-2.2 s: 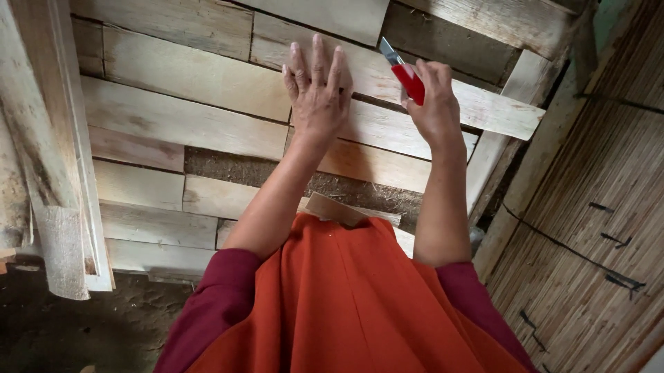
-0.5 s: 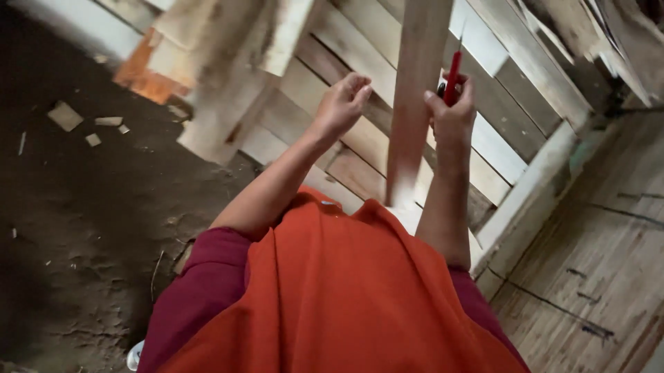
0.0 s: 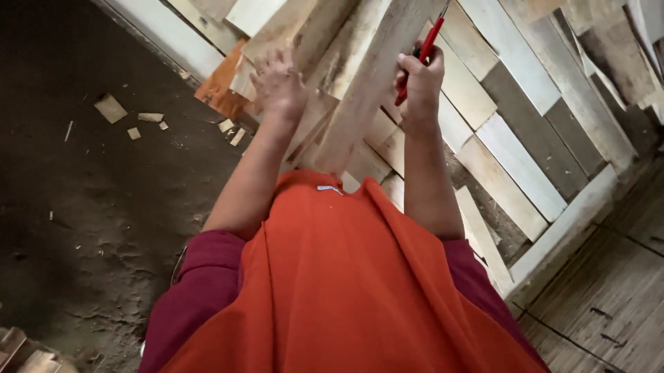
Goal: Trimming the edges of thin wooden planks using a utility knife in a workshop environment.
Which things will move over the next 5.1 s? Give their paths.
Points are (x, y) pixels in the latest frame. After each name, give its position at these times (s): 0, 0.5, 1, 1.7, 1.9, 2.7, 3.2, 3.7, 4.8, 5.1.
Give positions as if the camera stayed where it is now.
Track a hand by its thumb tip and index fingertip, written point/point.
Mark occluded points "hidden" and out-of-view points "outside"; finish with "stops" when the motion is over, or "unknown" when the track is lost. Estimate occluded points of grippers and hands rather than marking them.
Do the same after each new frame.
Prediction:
red utility knife: (425, 52) (387, 48) (388, 67) (386, 66) (382, 68) (392, 67) (365, 59) (379, 65) (454, 57) (440, 69)
thin pale wooden plank: (373, 64) (362, 35) (358, 59) (373, 32) (370, 31) hidden hidden (365, 44) (387, 13) (387, 13)
thin pale plank with dark knot: hidden hidden hidden hidden hidden hidden hidden hidden (399, 50) (408, 72)
left hand: (288, 80)/(289, 44) (353, 101)/(344, 56) (299, 56)/(312, 41) (319, 74)/(321, 39) (312, 62)/(315, 30) (307, 50)/(306, 31) (345, 83)/(336, 50) (302, 76)/(320, 42) (355, 86)/(364, 85) (389, 134)/(405, 126)
right hand: (400, 58)/(415, 47) (367, 66)/(379, 54) (368, 77)/(381, 73) (365, 78)/(375, 68) (358, 76)/(369, 73) (367, 72)/(374, 70) (346, 85)/(349, 53) (358, 79)/(371, 77) (423, 54)/(426, 46) (407, 83)/(420, 81)

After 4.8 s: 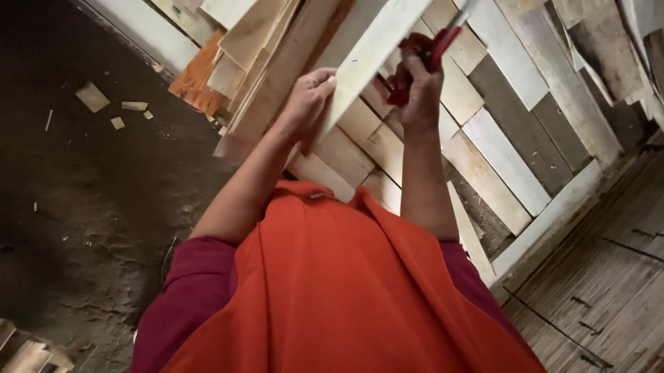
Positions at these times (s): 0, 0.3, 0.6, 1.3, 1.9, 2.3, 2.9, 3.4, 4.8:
red utility knife: (436, 52) (421, 64) (430, 70) (453, 68) (461, 60) (404, 84) (394, 49) (411, 66) (408, 58)
thin pale plank with dark knot: (380, 44) (389, 67) (394, 62) (451, 32) (472, 18) (385, 29) (341, 57) (363, 81) (355, 73)
left hand: (335, 81)/(345, 79) (369, 132)/(387, 122) (349, 112)/(342, 95) (338, 67)/(337, 46) (356, 63)/(353, 70) (313, 28)/(330, 34) (305, 38)/(325, 52) (315, 48)/(335, 54) (339, 67)/(349, 79)
right hand: (404, 48)/(408, 39) (388, 79)/(401, 77) (400, 73)/(414, 73) (435, 44)/(438, 51) (455, 34)/(444, 47) (396, 63)/(383, 70) (370, 58)/(381, 53) (384, 76)/(398, 87) (380, 68)/(391, 75)

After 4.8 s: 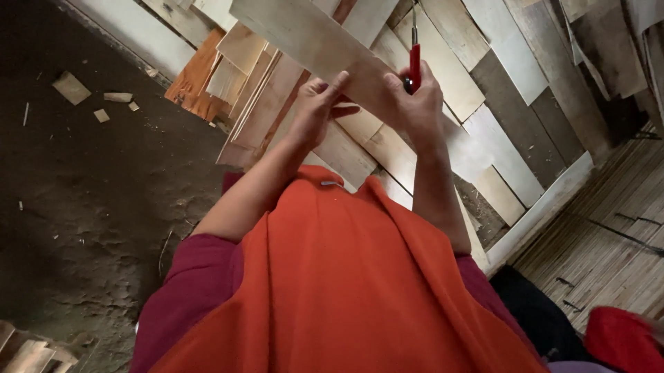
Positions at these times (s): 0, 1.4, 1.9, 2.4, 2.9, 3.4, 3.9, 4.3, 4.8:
red utility knife: (415, 65) (411, 76) (470, 78) (461, 74) (366, 69) (355, 58) (328, 46) (366, 51) (375, 62)
thin pale wooden plank: (365, 23) hidden (342, 50) (311, 41) hidden hidden hidden hidden (327, 33)
thin pale plank with dark knot: (361, 81) (372, 78) (425, 74) (415, 74) (341, 50) (318, 72) (350, 24) (342, 41) (341, 47)
thin reddish-brown plank: (334, 33) (334, 33) (334, 33) (342, 50) hidden hidden hidden hidden (350, 37)
left hand: (346, 77)/(355, 86) (325, 64)/(332, 59) (322, 112)/(320, 67) (291, 91)/(302, 49) (332, 108)/(323, 78) (245, 60)/(228, 17) (291, 63)/(281, 58) (326, 115)/(315, 77) (302, 101)/(303, 65)
right hand: (387, 75)/(397, 81) (387, 91)/(392, 84) (439, 77)/(445, 75) (431, 73)/(442, 69) (343, 76)/(350, 69) (326, 70)/(342, 71) (297, 56)/(314, 58) (340, 61)/(351, 60) (357, 74)/(364, 70)

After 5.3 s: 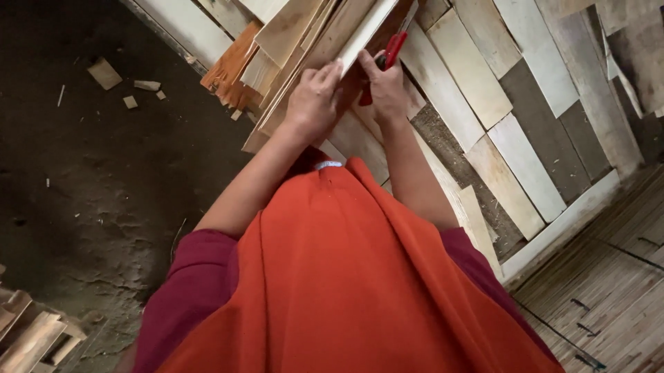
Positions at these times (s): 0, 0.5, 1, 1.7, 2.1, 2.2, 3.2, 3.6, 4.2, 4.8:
red utility knife: (390, 55) (398, 65) (420, 68) (446, 71) (400, 71) (402, 69) (400, 70) (399, 67) (401, 67) (416, 72)
thin pale wooden plank: (361, 39) (353, 42) (337, 45) (346, 53) hidden hidden hidden hidden hidden hidden
thin pale plank with dark knot: (374, 54) (373, 59) (374, 68) (394, 73) (366, 67) (366, 55) (369, 64) hidden hidden hidden
thin pinkish wooden plank: hidden hidden hidden hidden hidden hidden hidden (372, 58) (361, 67) (364, 73)
thin reddish-brown plank: (386, 29) (372, 47) (357, 65) (357, 65) hidden hidden hidden hidden hidden hidden
left hand: (338, 90)/(340, 60) (332, 79)/(337, 65) (299, 83)/(319, 43) (306, 82)/(320, 52) (355, 93)/(346, 74) (343, 102)/(352, 86) (298, 109)/(319, 70) (332, 129)/(344, 94) (302, 105)/(320, 68) (290, 95)/(308, 63)
right hand: (360, 51)/(373, 65) (371, 69)/(384, 69) (389, 68)/(404, 68) (415, 70)/(430, 72) (376, 72)/(386, 72) (378, 71)/(387, 74) (375, 79)/(383, 79) (371, 65)/(379, 71) (371, 74)/(385, 70) (385, 74)/(403, 74)

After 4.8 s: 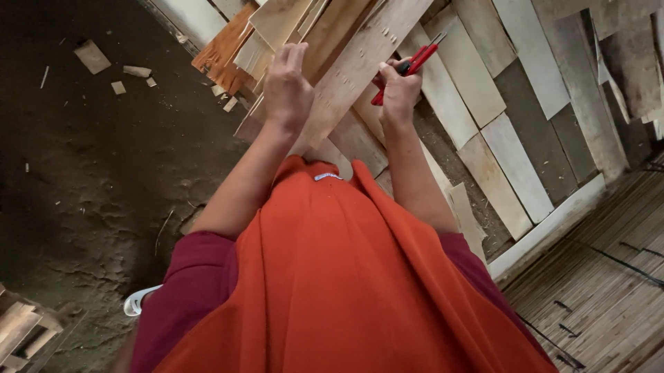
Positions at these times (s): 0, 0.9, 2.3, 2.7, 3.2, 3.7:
red utility knife: (414, 63) (416, 60) (434, 79) (489, 107) (526, 150) (509, 182)
thin pinkish wooden plank: (361, 62) (374, 45) (375, 65) (437, 92) (501, 117) (524, 164)
left hand: (285, 80)/(304, 46) (364, 114)/(352, 64) (357, 97)/(348, 66) (378, 133)/(396, 93) (416, 140)/(443, 101) (427, 158)/(472, 121)
right hand: (383, 64)/(400, 65) (384, 61)/(401, 61) (397, 83)/(414, 82) (449, 96)/(470, 103) (500, 128)/(512, 143) (487, 171)/(496, 182)

